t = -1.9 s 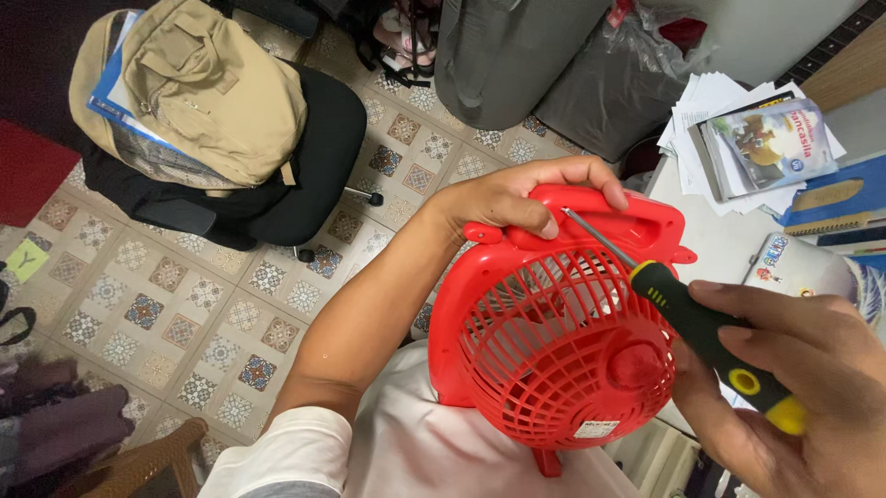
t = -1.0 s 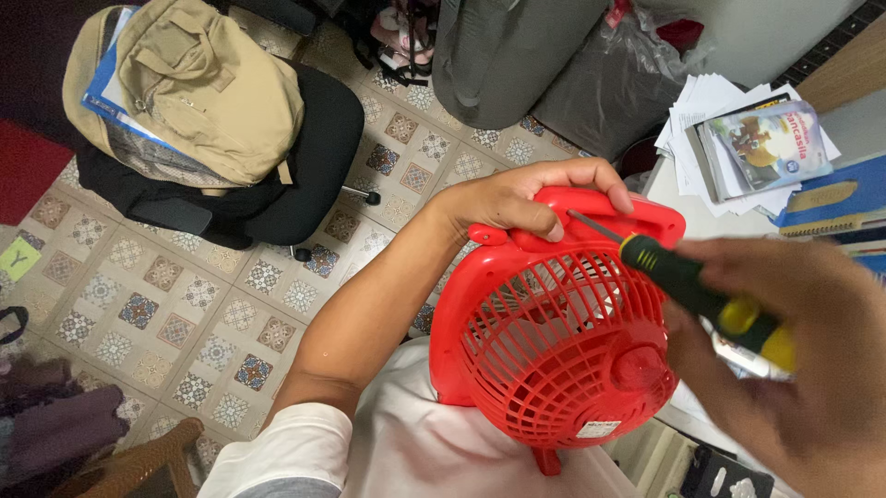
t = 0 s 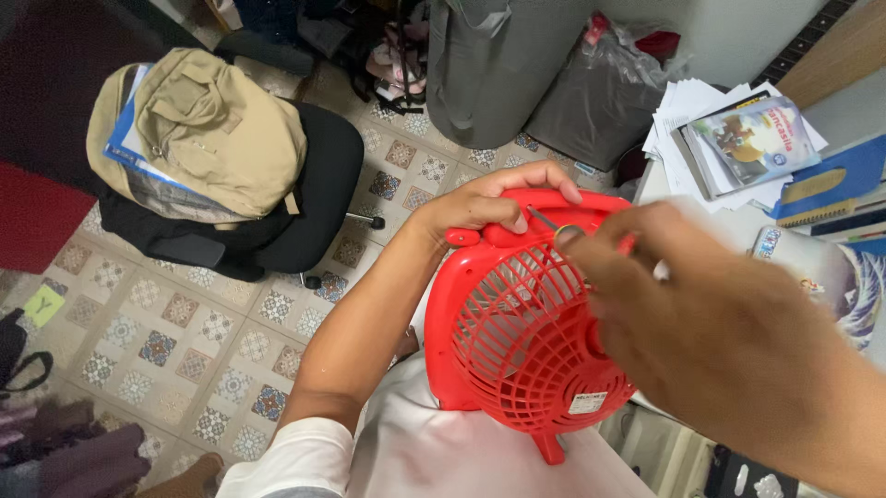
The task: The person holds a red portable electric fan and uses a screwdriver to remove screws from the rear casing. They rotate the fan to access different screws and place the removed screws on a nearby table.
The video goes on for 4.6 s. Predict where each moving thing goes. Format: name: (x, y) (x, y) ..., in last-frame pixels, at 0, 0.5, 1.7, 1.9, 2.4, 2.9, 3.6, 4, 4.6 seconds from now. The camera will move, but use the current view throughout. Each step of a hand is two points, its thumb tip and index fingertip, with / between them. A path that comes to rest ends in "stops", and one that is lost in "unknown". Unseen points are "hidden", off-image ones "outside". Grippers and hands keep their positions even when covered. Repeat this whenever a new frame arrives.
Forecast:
red portable fan: (529, 313) (531, 299) (525, 290) stops
green and yellow screwdriver: (568, 239) (568, 214) (562, 211) (563, 204) (570, 213) (571, 220) (573, 222) (571, 214) (573, 215)
left hand: (517, 226)/(572, 202) (515, 212)/(569, 185) (502, 207)/(555, 180) stops
right hand: (600, 300)/(606, 257) (605, 258)/(598, 222) (608, 265)/(579, 233) (590, 245)/(621, 216) (599, 263)/(574, 229) (588, 265)/(636, 256) (575, 265)/(586, 222) (601, 253)/(618, 227) (591, 244)/(650, 254)

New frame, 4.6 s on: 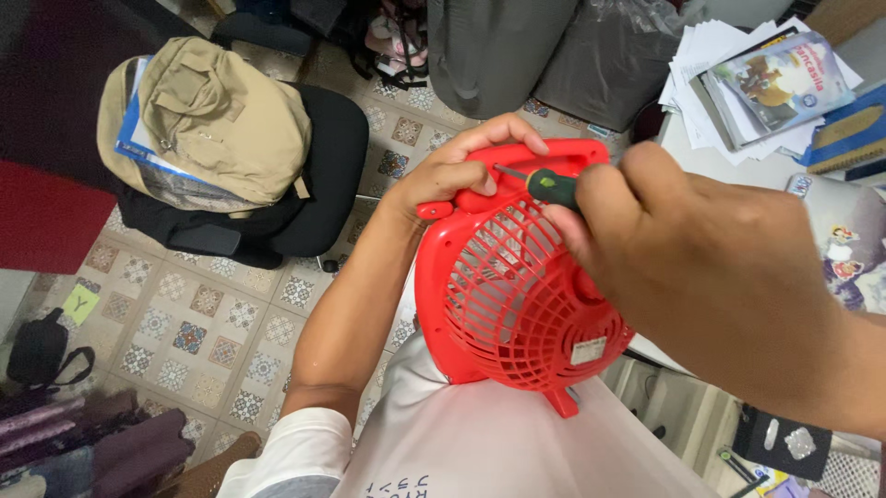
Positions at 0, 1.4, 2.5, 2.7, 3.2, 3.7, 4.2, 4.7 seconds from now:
red portable fan: (519, 266) (517, 271) (560, 257) (570, 258) (569, 261) (577, 258) (568, 254) (570, 251)
green and yellow screwdriver: (554, 188) (547, 196) (708, 321) (709, 310) (705, 308) (708, 312) (713, 315) (706, 323)
small silver screw: hidden hidden (710, 257) (710, 257) (710, 257) (714, 266) (722, 272) (709, 280)
left hand: (483, 188)/(540, 148) (487, 192)/(540, 153) (536, 174)/(557, 152) (550, 168)/(565, 154) (544, 180)/(566, 155) (553, 174)/(573, 153) (543, 172)/(563, 149) (545, 166)/(567, 146)
right hand: (576, 218)/(637, 223) (543, 237)/(607, 234) (702, 330)/(710, 331) (705, 320)/(712, 322) (701, 318)/(709, 319) (706, 322)/(712, 323) (709, 326)/(716, 328) (705, 330)/(712, 334)

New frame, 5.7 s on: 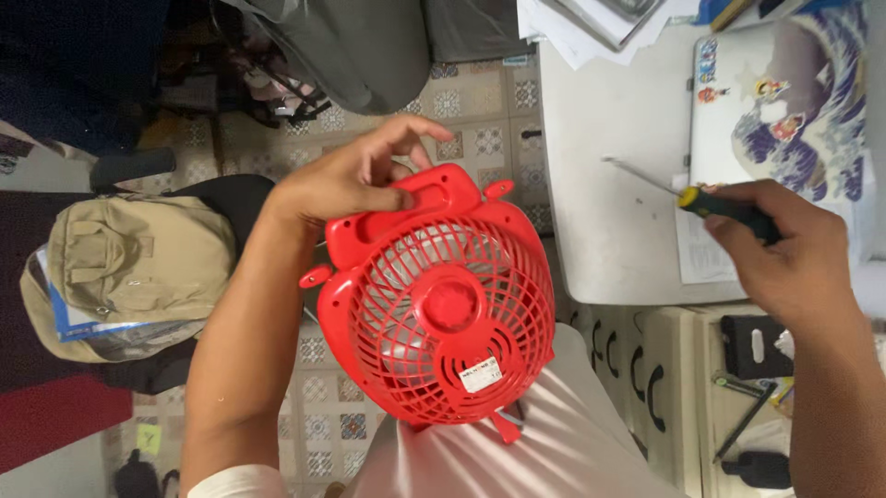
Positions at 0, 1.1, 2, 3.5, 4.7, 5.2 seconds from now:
red portable fan: (431, 299) (407, 311) (403, 307) (376, 311) (357, 335) (361, 335)
green and yellow screwdriver: (695, 201) (497, 179) (481, 183) (575, 277) (460, 291) (444, 294)
small silver screw: (606, 159) (390, 171) (383, 186) (391, 173) (306, 235) (297, 240)
left hand: (406, 207)/(435, 153) (383, 180)/(395, 203) (385, 186)/(392, 199) (333, 242)/(366, 165) (327, 257)/(358, 187) (332, 255)/(364, 188)
right hand: (718, 225)/(725, 204) (517, 199)/(512, 167) (509, 201)/(498, 169) (574, 300)/(608, 260) (470, 324)/(475, 283) (458, 331)/(456, 291)

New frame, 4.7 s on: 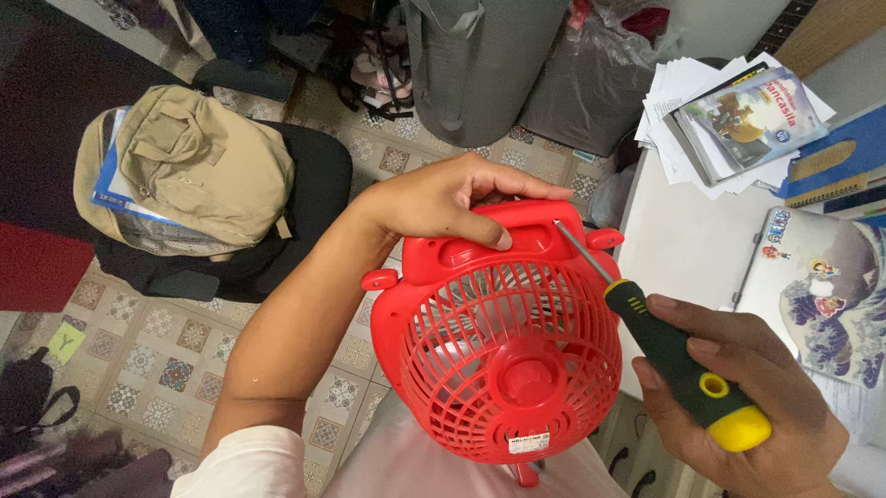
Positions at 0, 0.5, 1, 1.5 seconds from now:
green and yellow screwdriver: (656, 335) (645, 332) (641, 331) (643, 301)
right hand: (638, 369)/(700, 335) (629, 370)/(685, 335) (627, 366)/(680, 334) (625, 337)/(703, 298)

